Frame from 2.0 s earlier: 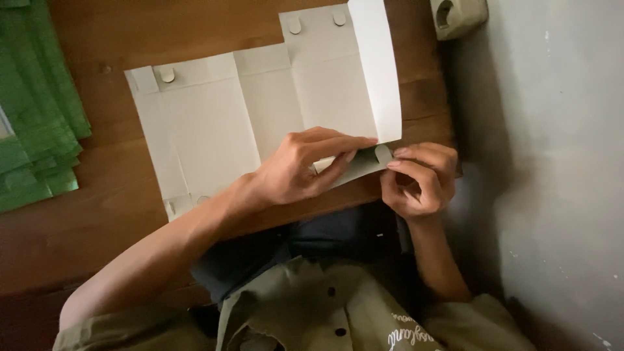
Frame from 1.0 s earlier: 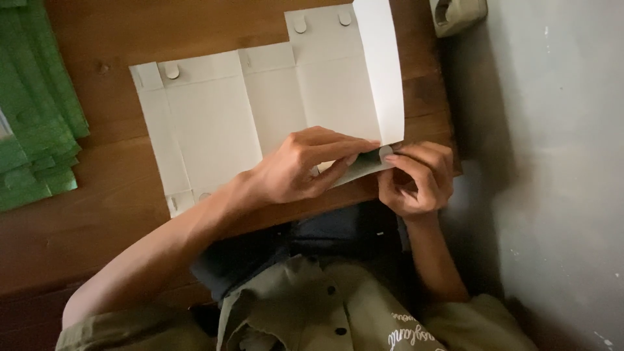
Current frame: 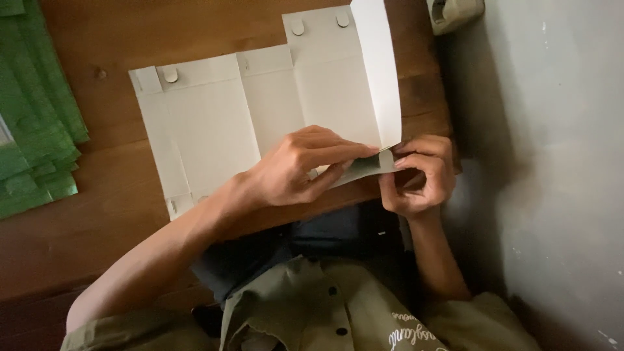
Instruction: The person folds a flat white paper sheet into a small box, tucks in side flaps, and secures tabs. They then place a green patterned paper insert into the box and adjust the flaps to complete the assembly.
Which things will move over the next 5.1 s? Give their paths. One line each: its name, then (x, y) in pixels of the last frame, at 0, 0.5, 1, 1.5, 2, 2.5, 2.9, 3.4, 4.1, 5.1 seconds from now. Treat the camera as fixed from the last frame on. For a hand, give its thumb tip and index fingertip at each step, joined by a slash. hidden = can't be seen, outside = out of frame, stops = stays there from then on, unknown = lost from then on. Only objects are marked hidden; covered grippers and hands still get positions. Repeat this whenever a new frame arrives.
white and green cardboard box: (276, 117) (279, 119) (275, 116) (274, 114) (275, 113) (259, 100) (258, 108) (270, 102) (222, 78) (178, 102)
left hand: (347, 162)/(371, 152) (361, 193)/(378, 157) (354, 168)/(374, 157) (354, 171)/(375, 163) (357, 173)/(375, 162) (319, 183)/(328, 163) (299, 123)/(289, 71) (305, 136)/(279, 51) (263, 74)/outside (221, 82)/(213, 23)
right hand: (390, 157)/(398, 169) (392, 152)/(409, 159) (382, 165)/(404, 152) (384, 161)/(403, 148) (378, 159)/(381, 157) (340, 167)/(351, 169) outside/(385, 3) (365, 24)/outside (303, 103)/(279, 69) (215, 174)/(185, 146)

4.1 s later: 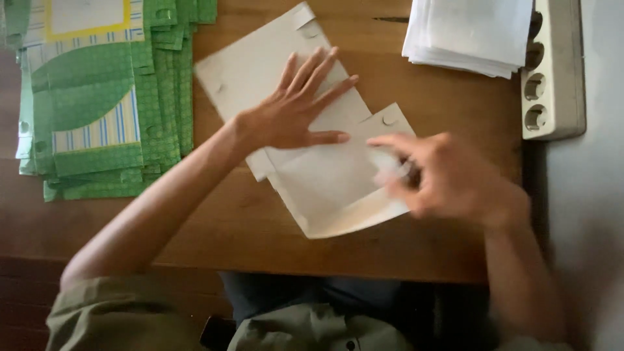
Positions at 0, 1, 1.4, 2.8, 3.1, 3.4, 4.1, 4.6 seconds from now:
white and green cardboard box: (312, 137) (270, 147) (310, 181) (358, 120) (363, 122) (363, 117) stops
left hand: (345, 138)/(356, 75) (308, 137)/(315, 87) (348, 179)/(379, 144) (283, 124)/(281, 125) (284, 139)/(286, 130) (286, 150)/(288, 144) (288, 153)/(291, 151) (291, 159)/(295, 157)
right hand: (378, 182)/(364, 144) (283, 221)/(265, 188) (296, 243)/(280, 229) (321, 130)/(332, 133) (289, 220)/(302, 191) (312, 204)/(310, 197) (304, 176)/(302, 177) (305, 171)/(305, 175)

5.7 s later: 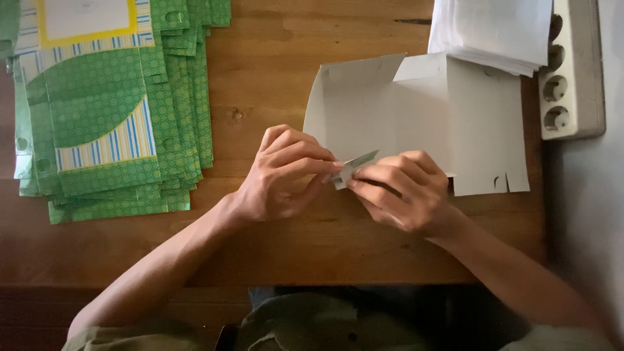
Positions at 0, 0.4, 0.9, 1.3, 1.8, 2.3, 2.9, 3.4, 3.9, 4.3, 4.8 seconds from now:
white and green cardboard box: (412, 125) (415, 125) (417, 127) (419, 126) (419, 126) (420, 126) (421, 126) (385, 129) (383, 124) (383, 129) (377, 125)
left hand: (331, 173)/(337, 170) (326, 178)/(335, 167) (339, 190)/(337, 172) (336, 189)/(337, 175) (334, 184)/(338, 180) (334, 179)/(339, 179) (337, 182)/(338, 179) (306, 177)/(301, 169) (331, 170)/(333, 179) (336, 183)/(339, 190) (335, 180)/(337, 186)
right hand: (355, 180)/(352, 184) (357, 189)/(349, 192) (349, 178)/(353, 175) (344, 192)/(350, 173) (346, 190)/(353, 179) (349, 180)/(353, 183) (347, 181)/(350, 184) (361, 206)/(357, 155) (400, 181)/(397, 174) (385, 183)/(385, 172) (365, 187)/(357, 184)

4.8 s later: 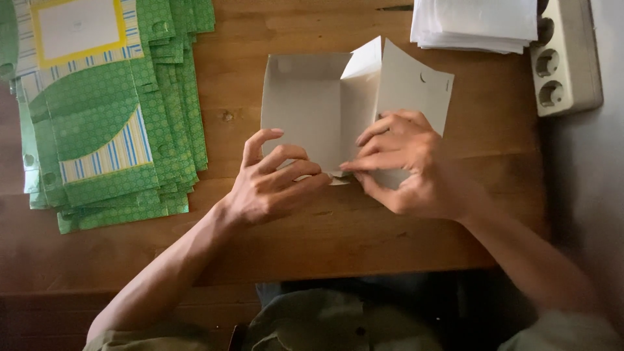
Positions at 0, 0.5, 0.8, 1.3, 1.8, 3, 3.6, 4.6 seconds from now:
white and green cardboard box: (358, 115) (365, 123) (359, 124) (368, 130) (362, 129) (363, 128) (360, 127) (356, 124)
left hand: (321, 173)/(323, 178) (331, 191)/(337, 191) (332, 190)/(332, 191) (329, 185)/(335, 185) (327, 181)/(336, 182) (324, 180)/(338, 181) (326, 180)/(336, 180) (331, 179)/(336, 181)
right hand: (352, 178)/(343, 175) (348, 178)/(350, 173) (352, 181)/(343, 174) (356, 171)/(352, 144) (351, 174)/(350, 152) (350, 173)/(350, 162) (345, 172)/(339, 159) (343, 179)/(338, 164)

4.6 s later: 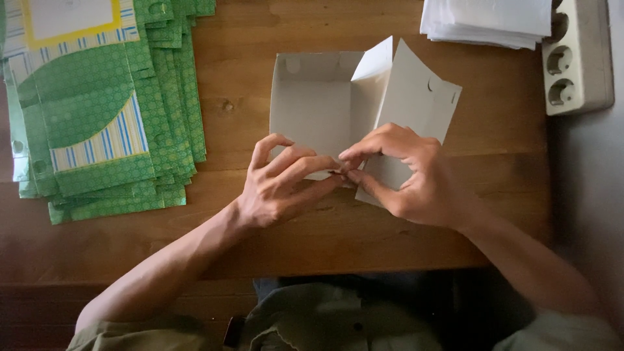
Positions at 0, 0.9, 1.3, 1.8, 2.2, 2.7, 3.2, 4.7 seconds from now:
white and green cardboard box: (364, 119) (362, 120) (356, 129) (354, 132) (353, 133) (352, 140) (373, 172) (309, 109)
left hand: (336, 175)/(341, 178) (332, 170)/(334, 182) (336, 184)/(331, 188) (337, 188)/(338, 187) (337, 185)/(332, 191) (336, 189)/(314, 192) (279, 125)/(278, 92) (321, 182)/(317, 175)
right hand: (348, 176)/(344, 160) (360, 160)/(350, 156) (363, 159)/(352, 163) (358, 161)/(348, 165) (355, 167)/(344, 170) (356, 152)/(350, 147) (410, 151)/(391, 151) (380, 155)/(374, 155)

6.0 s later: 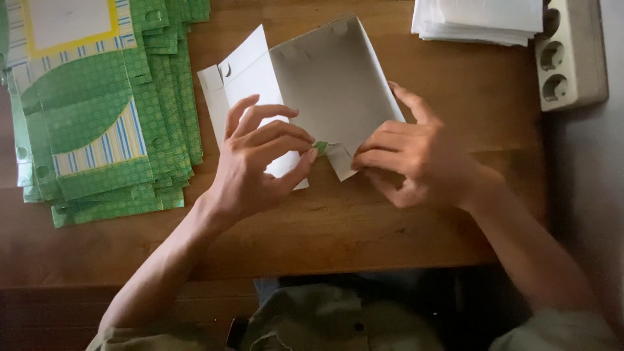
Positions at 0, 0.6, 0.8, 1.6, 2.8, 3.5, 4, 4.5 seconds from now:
white and green cardboard box: (302, 105) (312, 106) (313, 104) (313, 102) (317, 106) stops
left hand: (315, 149)/(309, 157) (347, 140)/(337, 148) (347, 139)/(335, 151) (344, 136)/(337, 142) (346, 151)/(346, 148) (337, 167)/(338, 142) (327, 164)/(338, 142) (331, 167)/(342, 149)
right hand: (366, 166)/(358, 166) (355, 157)/(354, 156) (360, 148)/(354, 154) (356, 147)/(361, 155) (361, 140)/(358, 147) (350, 157)/(350, 155) (345, 155)/(352, 158) (349, 161)/(356, 160)

